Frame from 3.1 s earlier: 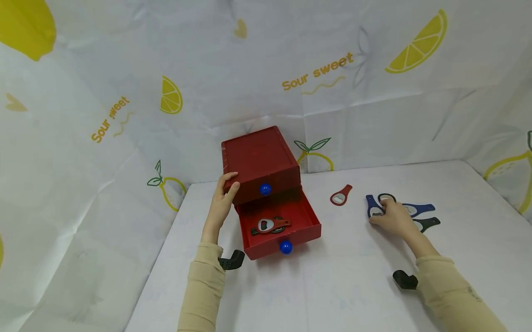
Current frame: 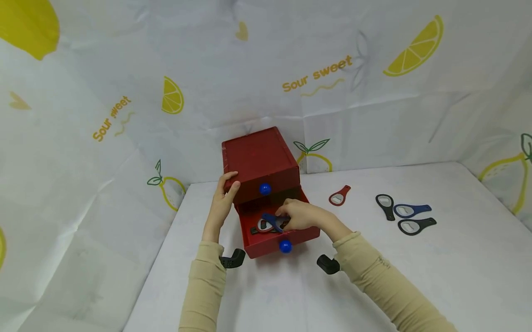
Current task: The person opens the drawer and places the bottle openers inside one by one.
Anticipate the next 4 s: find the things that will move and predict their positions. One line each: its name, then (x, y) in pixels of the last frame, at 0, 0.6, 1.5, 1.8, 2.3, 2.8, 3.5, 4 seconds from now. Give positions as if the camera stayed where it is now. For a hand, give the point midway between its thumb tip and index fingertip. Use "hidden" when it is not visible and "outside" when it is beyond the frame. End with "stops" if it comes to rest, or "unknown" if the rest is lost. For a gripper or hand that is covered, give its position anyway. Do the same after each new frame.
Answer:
red drawer with blue knob: (283, 242) (283, 242) (283, 242) (283, 242) (284, 241) (279, 232) (272, 212) (270, 207)
right hand: (285, 225) (282, 218) (296, 244) (296, 250) (293, 251) (288, 239) (280, 213) (277, 206)

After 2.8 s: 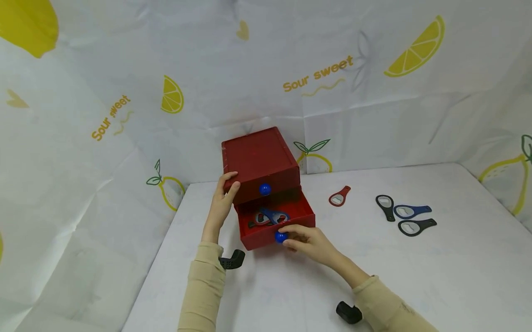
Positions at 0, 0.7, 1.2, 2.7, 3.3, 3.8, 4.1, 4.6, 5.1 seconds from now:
red drawer with blue knob: (279, 232) (272, 212) (270, 207) stops
red drawer with blue knob: hidden hidden (273, 219) (273, 219) (273, 219) (276, 225) (277, 233) (283, 244) (285, 252)
left hand: (243, 178) (243, 178) (243, 178) (247, 189) stops
right hand: (288, 240) (280, 214) (277, 206) (285, 221) (281, 221) (283, 229) (284, 238) (290, 251) (293, 261)

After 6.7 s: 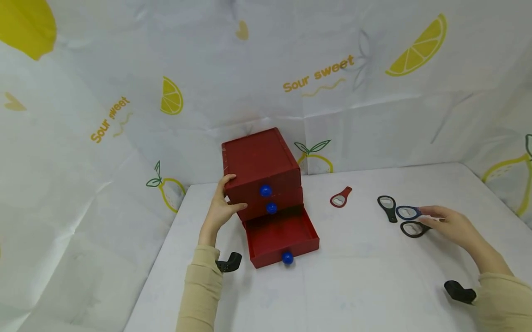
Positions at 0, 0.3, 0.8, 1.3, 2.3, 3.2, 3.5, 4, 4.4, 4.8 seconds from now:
black bottle opener: (418, 228) (418, 228) (418, 225) (415, 221) (344, 208) (280, 225) (277, 230) (277, 234) stops
right hand: (427, 215) (437, 223) (439, 230) (434, 228) (364, 216) (295, 227) (291, 230) stops

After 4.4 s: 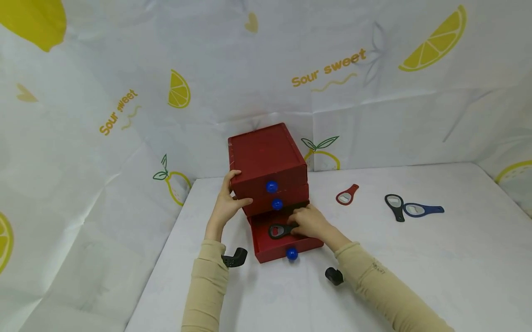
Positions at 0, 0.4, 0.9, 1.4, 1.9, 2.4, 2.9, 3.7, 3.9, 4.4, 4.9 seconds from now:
black bottle opener: (395, 206) (395, 206) (395, 206) (395, 206) (395, 206) (396, 205) (392, 207) (376, 200) (366, 202) (325, 217) (288, 224)
right hand: (296, 230) (297, 229) (300, 223) (339, 208) (390, 205) (404, 213) (409, 215) (395, 208) (385, 211) (347, 223) (307, 226)

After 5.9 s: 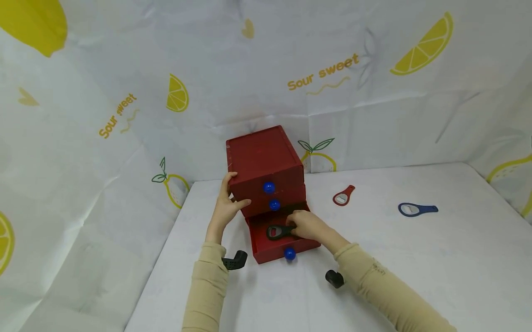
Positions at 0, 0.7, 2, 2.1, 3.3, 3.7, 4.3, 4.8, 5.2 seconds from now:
blue bottle opener: (416, 209) (416, 209) (416, 209) (416, 209) (415, 206) (411, 200) (375, 191) (333, 197) (300, 215)
right hand: (296, 230) (294, 227) (400, 191) (405, 191) (434, 211) (431, 206) (395, 197) (351, 201) (317, 216)

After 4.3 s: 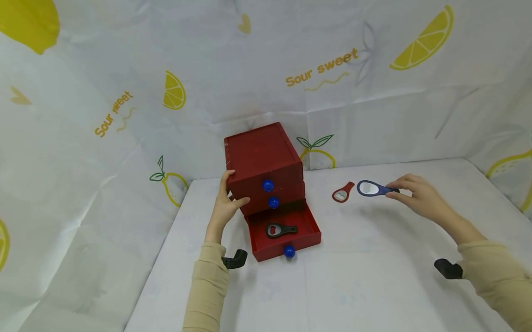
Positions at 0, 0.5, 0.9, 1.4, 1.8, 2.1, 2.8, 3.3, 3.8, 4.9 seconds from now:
blue bottle opener: (375, 189) (332, 195) (300, 213) (281, 229) (283, 231) (285, 234) (287, 240) stops
right hand: (395, 194) (351, 199) (317, 213) (296, 227) (296, 229) (298, 232) (301, 217) (334, 195) (355, 188) (362, 200)

